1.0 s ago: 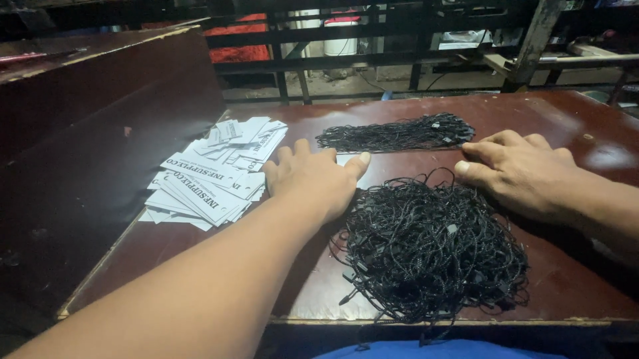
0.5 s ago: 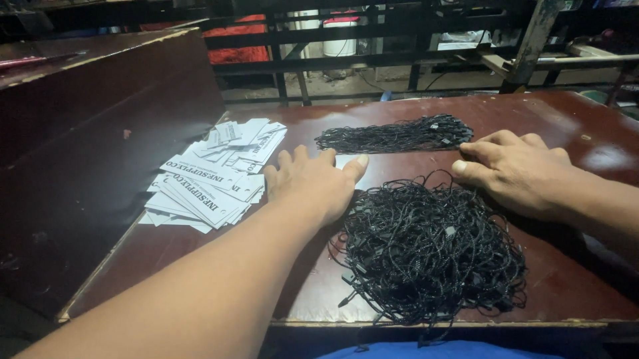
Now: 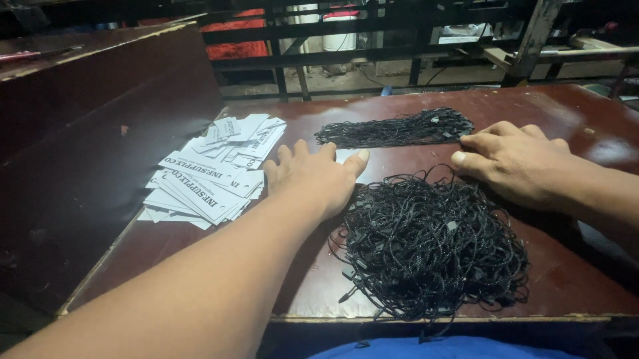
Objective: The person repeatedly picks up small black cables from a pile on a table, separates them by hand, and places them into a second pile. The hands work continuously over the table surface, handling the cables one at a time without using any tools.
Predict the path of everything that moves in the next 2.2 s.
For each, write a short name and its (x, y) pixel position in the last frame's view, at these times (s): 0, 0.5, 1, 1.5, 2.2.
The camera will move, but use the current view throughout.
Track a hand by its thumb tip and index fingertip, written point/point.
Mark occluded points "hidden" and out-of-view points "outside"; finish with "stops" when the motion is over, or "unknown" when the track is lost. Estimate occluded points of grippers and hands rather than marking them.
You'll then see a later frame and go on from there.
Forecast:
left hand: (361, 149)/(333, 152) (362, 147)/(332, 145) (363, 149)/(332, 146) (364, 140)/(352, 165) (384, 177)/(366, 180)
right hand: (458, 162)/(449, 160) (453, 165)/(442, 162) (448, 167)/(441, 164) (468, 157)/(465, 161) (471, 172)/(462, 161)

